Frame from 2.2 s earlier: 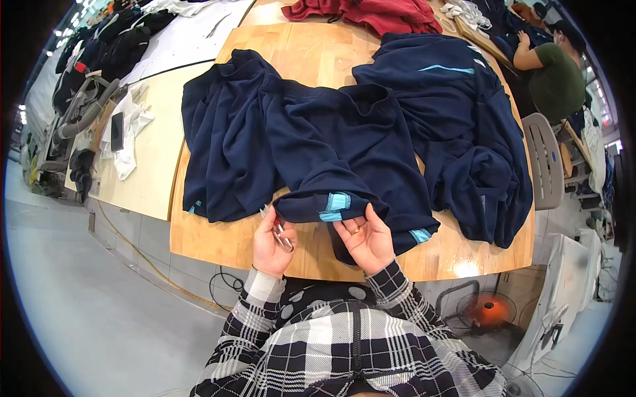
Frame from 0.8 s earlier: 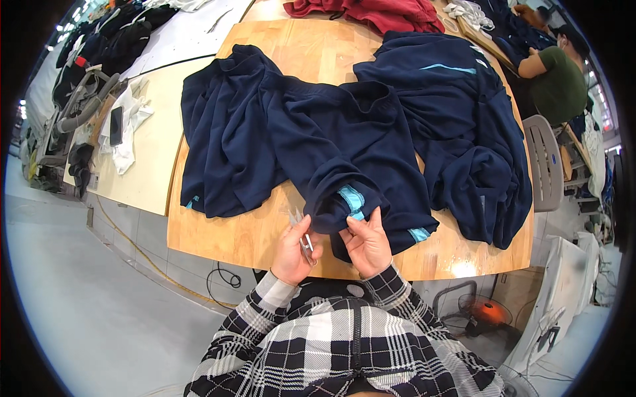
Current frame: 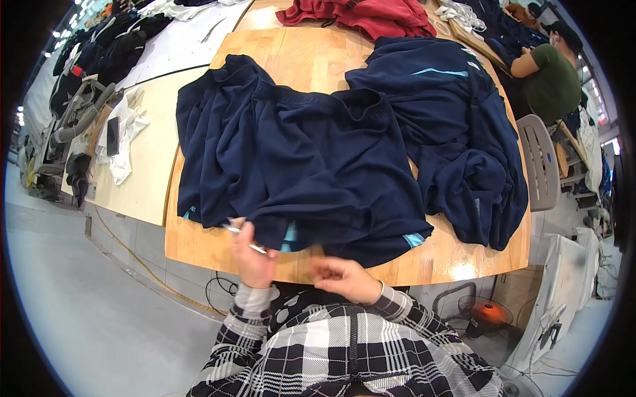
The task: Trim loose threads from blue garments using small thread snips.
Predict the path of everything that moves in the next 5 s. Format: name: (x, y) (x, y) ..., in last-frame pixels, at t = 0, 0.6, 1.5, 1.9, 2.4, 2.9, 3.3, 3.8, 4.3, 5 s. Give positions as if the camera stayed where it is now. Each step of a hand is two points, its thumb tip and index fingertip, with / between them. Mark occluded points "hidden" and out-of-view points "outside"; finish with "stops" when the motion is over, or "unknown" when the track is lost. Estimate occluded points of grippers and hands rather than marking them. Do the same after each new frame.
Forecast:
navy shorts with light blue stripes: (333, 169) (329, 178) (337, 191) (325, 190) (319, 189) (337, 187) (337, 189) (336, 191) (334, 191) (339, 198)
small thread snips: (246, 239) (231, 184) (219, 128) (258, 139) (269, 153) (292, 176) (290, 174) (300, 183) (274, 155) (304, 155)
left hand: (252, 223)/(255, 220) (247, 233)/(248, 231) (225, 131)/(226, 129) (269, 146)/(268, 147) (287, 156)/(286, 156) (309, 182)/(307, 184) (300, 187)/(295, 172) (301, 194)/(293, 176) (291, 160)/(278, 150) (320, 159)/(317, 159)
right hand: (322, 277)/(319, 252) (386, 266)/(376, 251) (437, 157)/(439, 149) (405, 158)/(404, 149) (320, 167)/(316, 156) (316, 176)/(313, 168) (319, 169)/(316, 168) (317, 170)/(312, 171) (319, 174)/(314, 174) (329, 155)/(332, 142)

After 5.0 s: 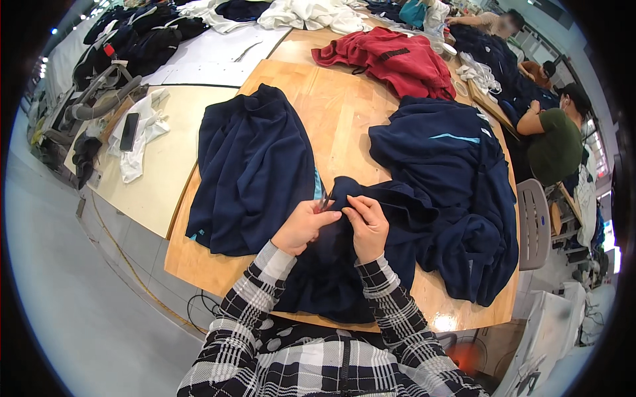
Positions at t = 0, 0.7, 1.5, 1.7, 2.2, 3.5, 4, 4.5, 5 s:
navy shorts with light blue stripes: (348, 248) (346, 254) (340, 260) (338, 258) (353, 258) (342, 252) (335, 252) (327, 258) (331, 256)
small thread snips: (324, 204) (318, 217) (327, 217) (327, 218) (366, 189) (285, 156) (256, 188) (248, 223) hidden
left hand: (338, 211)/(335, 210) (321, 229)/(314, 207) (322, 223)/(319, 207) (320, 223)/(319, 208) (368, 197)/(364, 188) (297, 162)/(301, 165) (279, 209)/(286, 194) (265, 230)/(271, 222) (319, 285)/(319, 276)
right hand: (347, 209)/(351, 197) (344, 205)/(341, 206) (339, 210)/(338, 210) (337, 210)/(336, 210) (390, 296)/(386, 299) (414, 310)/(419, 305) (384, 279)/(384, 272) (358, 298)/(356, 289) (341, 299)/(338, 292)

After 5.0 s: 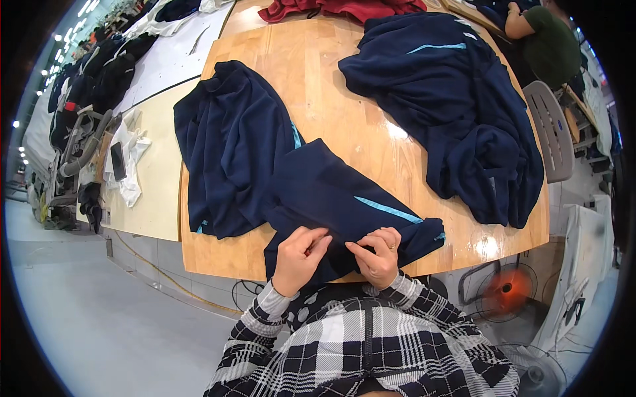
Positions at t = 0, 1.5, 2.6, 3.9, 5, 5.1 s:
navy shorts with light blue stripes: (333, 206) (334, 207) (335, 205) (341, 205) (320, 216) (320, 216)
small thread snips: hidden (323, 237) (320, 234) (347, 225) (267, 205) (268, 204)
left hand: (327, 241)/(325, 231) (342, 232)/(341, 235) (328, 236)/(324, 222) (338, 235)/(335, 216) (276, 195)/(278, 189) (277, 197)/(281, 185)
right hand: (357, 251)/(351, 244) (361, 246)/(357, 241) (352, 227)/(354, 221) (359, 220)/(356, 219) (329, 208)/(322, 191) (329, 207)/(323, 191)

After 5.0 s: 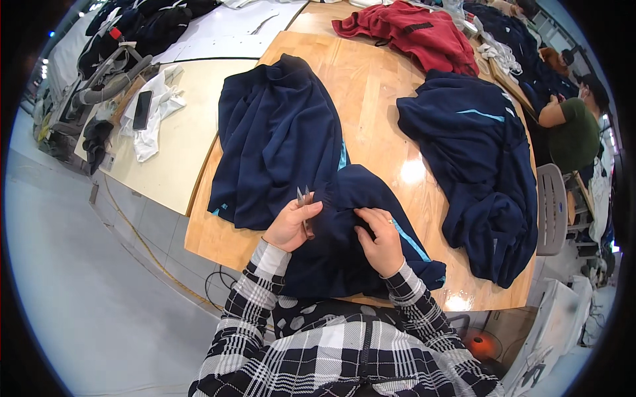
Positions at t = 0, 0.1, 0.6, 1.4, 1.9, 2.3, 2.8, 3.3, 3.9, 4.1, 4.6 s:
small thread snips: (305, 209) (307, 208) (319, 201) (319, 206) (321, 202) (320, 205) (268, 143) (307, 107) (310, 111) (310, 111) (305, 105)
left hand: (317, 202)/(320, 197) (319, 205)/(326, 195) (344, 217)/(346, 192) (342, 226)/(347, 195) (340, 220)/(343, 192) (338, 225)/(345, 197) (287, 148)/(290, 147) (308, 115)/(301, 107) (310, 116)/(308, 111) (312, 115)/(310, 110) (315, 106)/(307, 100)
right hand: (360, 228)/(360, 212) (363, 227)/(363, 212) (364, 217)/(361, 204) (366, 207)/(363, 207) (366, 211)/(364, 203) (373, 204)/(371, 205) (344, 236)/(339, 209) (376, 175)/(373, 167) (318, 94)/(322, 100) (322, 91)/(325, 96) (338, 91)/(335, 95)

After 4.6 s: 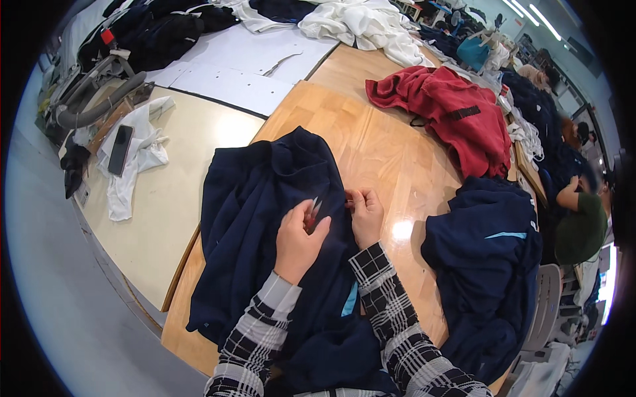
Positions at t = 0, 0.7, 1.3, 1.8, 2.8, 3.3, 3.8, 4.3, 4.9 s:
navy shorts with light blue stripes: (270, 233) (273, 231) (272, 231) (277, 242) (283, 244) (294, 252) (299, 253) (296, 254) (284, 252)
small thread snips: (312, 212) (304, 192) (306, 193) (331, 189) (294, 116) (301, 163) (315, 171) (317, 167) (212, 193)
left hand: (325, 217)/(315, 204) (325, 200)/(321, 196) (325, 201)/(322, 196) (324, 193)/(320, 180) (310, 134)/(291, 127) (320, 175)/(314, 169) (332, 181)/(326, 181) (333, 178)/(327, 181) (224, 191)/(222, 187)
right hand: (355, 188)/(350, 191) (346, 190)/(343, 187) (337, 190)/(335, 191) (339, 187)/(335, 190) (325, 200)/(328, 186) (344, 189)/(353, 172) (351, 191)/(354, 178) (361, 186)/(359, 186) (339, 201)/(348, 185)

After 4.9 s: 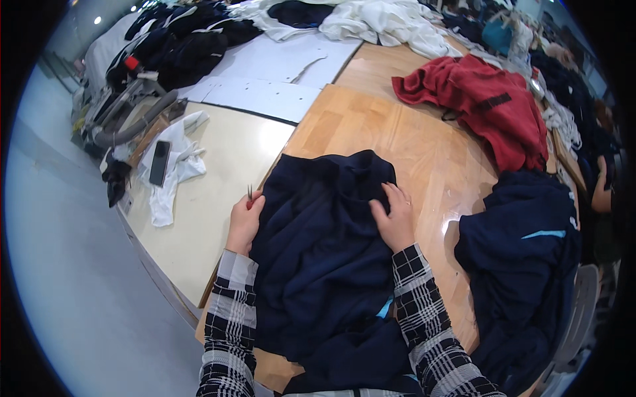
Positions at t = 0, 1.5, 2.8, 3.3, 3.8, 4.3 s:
navy shorts with light blue stripes: (353, 359) (353, 359) (353, 359) (353, 359) (353, 359) (333, 384)
small thread snips: (249, 198) (278, 232) (340, 321) (293, 281) (265, 295) hidden
left hand: (260, 195)/(259, 192) (283, 233)/(289, 230) (333, 323)/(336, 315) (304, 286)/(305, 268) (276, 294)/(280, 287) outside/(304, 365)
right hand: (372, 202)/(381, 186) (321, 161)/(314, 167) (363, 267)/(353, 250) (344, 275)/(353, 227) (370, 334)/(374, 278) outside

